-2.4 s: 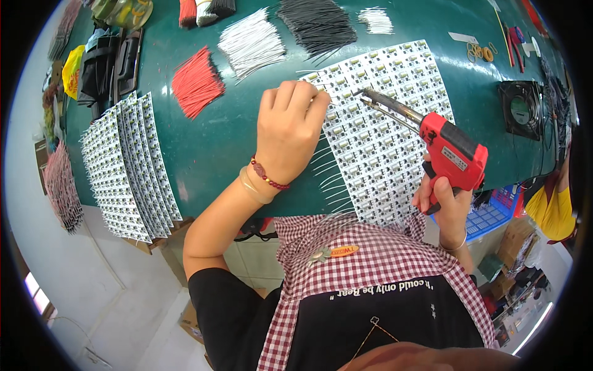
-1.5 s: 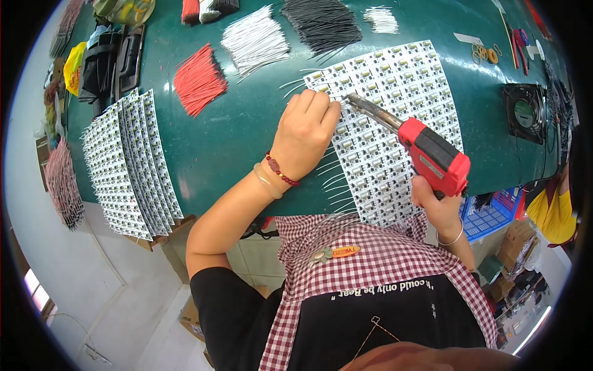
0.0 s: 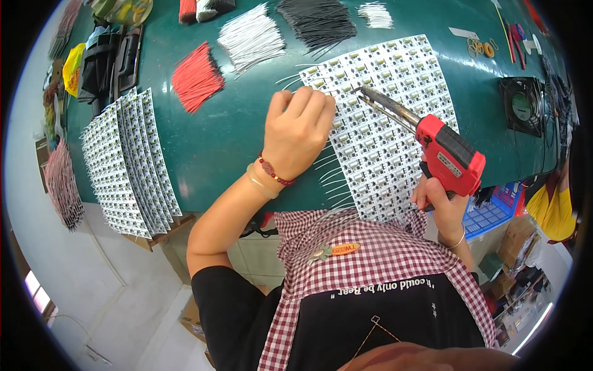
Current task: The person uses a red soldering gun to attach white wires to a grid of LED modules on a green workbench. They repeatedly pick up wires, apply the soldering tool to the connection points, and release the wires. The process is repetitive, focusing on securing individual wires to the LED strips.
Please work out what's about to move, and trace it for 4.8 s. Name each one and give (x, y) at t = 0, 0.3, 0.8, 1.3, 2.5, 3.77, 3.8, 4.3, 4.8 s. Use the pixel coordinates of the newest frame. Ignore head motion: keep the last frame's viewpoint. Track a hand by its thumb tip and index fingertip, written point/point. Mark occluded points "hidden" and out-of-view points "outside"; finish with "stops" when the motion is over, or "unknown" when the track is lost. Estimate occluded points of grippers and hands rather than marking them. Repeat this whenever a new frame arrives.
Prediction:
red soldering gun: (443, 151) (432, 155) (429, 157) (424, 158) (431, 162) (443, 176) (442, 177) (425, 178) (425, 181)
left hand: (321, 111)/(331, 102) (325, 116)/(335, 107) (322, 115)/(334, 105) (324, 116)/(335, 105) (329, 123)/(338, 114) (324, 120)/(334, 113) (325, 121)/(336, 114) (329, 124)/(340, 119) (329, 122)/(340, 118)
right hand: (427, 178)/(423, 163) (418, 181)/(415, 163) (416, 181)/(415, 189) (413, 181)/(413, 188) (416, 188)/(413, 178) (427, 201)/(421, 191) (425, 200)/(419, 199) (412, 198)/(408, 206) (404, 205)/(405, 197)

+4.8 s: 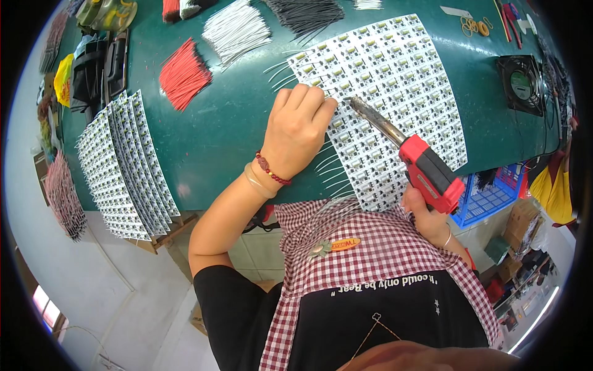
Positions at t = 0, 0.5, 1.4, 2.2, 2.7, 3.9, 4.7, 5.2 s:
red soldering gun: (425, 169) (429, 170) (422, 169) (498, 142) (487, 142) (504, 155) (461, 149) (449, 148)
small bunch of short white wires: hidden hidden hidden hidden outside hidden (420, 168) (416, 169)
left hand: (320, 111)/(332, 106) (327, 121)/(339, 113) (328, 120)/(338, 113) (312, 127)/(324, 121) (356, 10)/(357, 3) (389, 70)/(400, 70) (413, 173)/(410, 168) (412, 181)/(410, 175)
right hand: (404, 195)/(405, 186) (412, 190)/(410, 197) (403, 195)/(404, 184) (491, 156)/(479, 136) (477, 156)/(469, 134) (488, 167)/(486, 142) (428, 177)/(442, 147) (413, 177)/(426, 161)

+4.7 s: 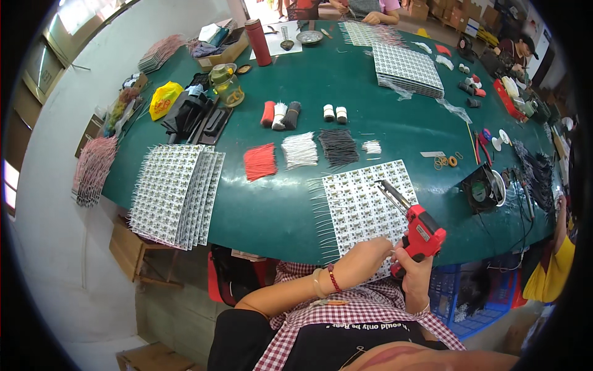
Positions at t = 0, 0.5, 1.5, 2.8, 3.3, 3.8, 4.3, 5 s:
red soldering gun: (420, 230) (414, 235) (413, 241) (416, 243) (416, 243) (416, 241) (415, 240) (412, 243)
small bunch of short white wires: (393, 248) (391, 249) (392, 254) (392, 256) (392, 257) (392, 256) (389, 254) (385, 257)
left hand: (388, 253)/(387, 251) (387, 254)/(386, 253) (387, 258)/(389, 253) (388, 260)/(390, 257) (387, 262)/(389, 258) (385, 260)/(387, 255) (384, 258)/(386, 255) (379, 261)/(382, 256)
right hand: (398, 250)/(408, 233) (389, 256)/(398, 246) (392, 259)/(401, 249) (392, 262)/(399, 253) (392, 262)/(399, 253) (393, 258)/(398, 254) (390, 258)/(395, 254) (388, 261)/(393, 255)

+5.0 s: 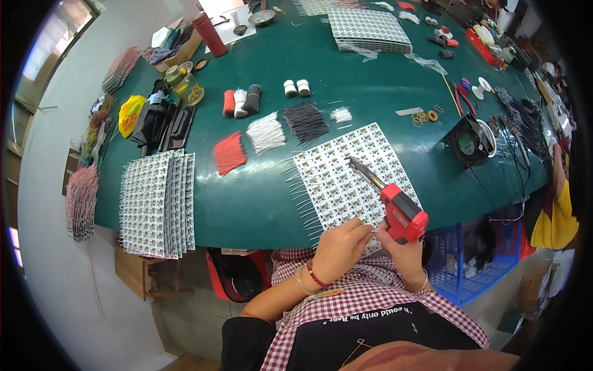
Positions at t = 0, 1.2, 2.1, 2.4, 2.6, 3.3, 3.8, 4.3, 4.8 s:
red soldering gun: (400, 211) (393, 218) (392, 219) (399, 215) (420, 211) (401, 219) (393, 227) (395, 231) (389, 233)
small bunch of short white wires: (374, 230) (372, 235) (365, 239) (369, 239) (350, 228) (324, 194) stops
left hand: (368, 235)/(370, 230) (366, 237)/(367, 233) (361, 242)/(363, 237) (364, 241)/(365, 237) (342, 233)/(343, 230) (313, 205)/(323, 196) stops
right hand: (378, 234)/(382, 227) (374, 238)/(378, 231) (373, 240)/(376, 230) (378, 238)/(382, 224) (401, 231)/(401, 214) (393, 237)/(387, 235) (382, 243)/(380, 237) (382, 245)/(381, 256) (380, 248)/(379, 261)

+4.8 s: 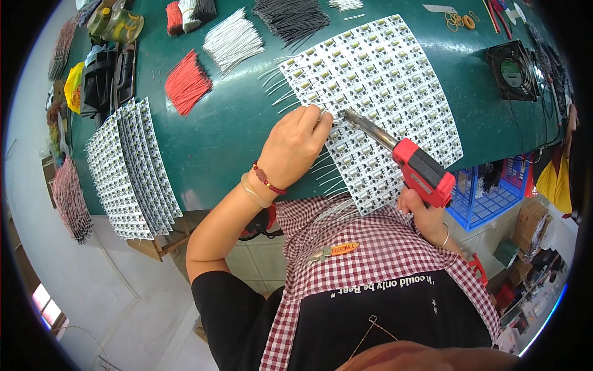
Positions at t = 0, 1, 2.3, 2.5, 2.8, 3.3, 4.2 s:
red soldering gun: (418, 169) (425, 172) (426, 174) (418, 174) (428, 174) (434, 175) (427, 180)
left hand: (317, 129)/(329, 118) (323, 135)/(334, 122) stops
right hand: (407, 189)/(404, 203) (411, 194)/(405, 181) (410, 196)/(405, 185) (406, 193)/(406, 204) (411, 193)/(407, 181) (420, 199)/(412, 174) (414, 204)/(407, 185)

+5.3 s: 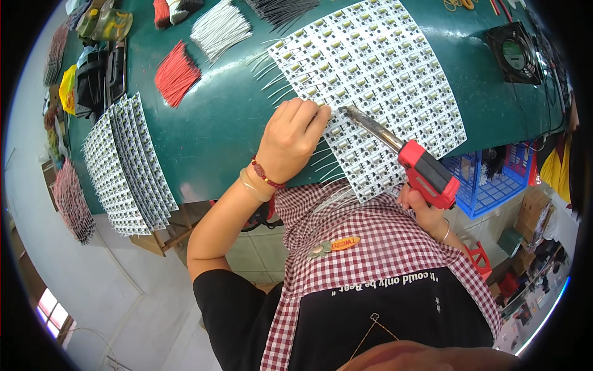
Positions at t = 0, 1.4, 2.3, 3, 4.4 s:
red soldering gun: (423, 171) (428, 173) (427, 173) (431, 172) (425, 184)
left hand: (315, 122)/(326, 110) (323, 134)/(334, 120) (323, 131)/(333, 121) (324, 129)/(333, 122) (323, 133)/(337, 125)
right hand: (407, 194)/(402, 186) (412, 197)/(405, 177) (410, 198)/(406, 176) (414, 197)/(408, 169) (406, 206)/(403, 202)

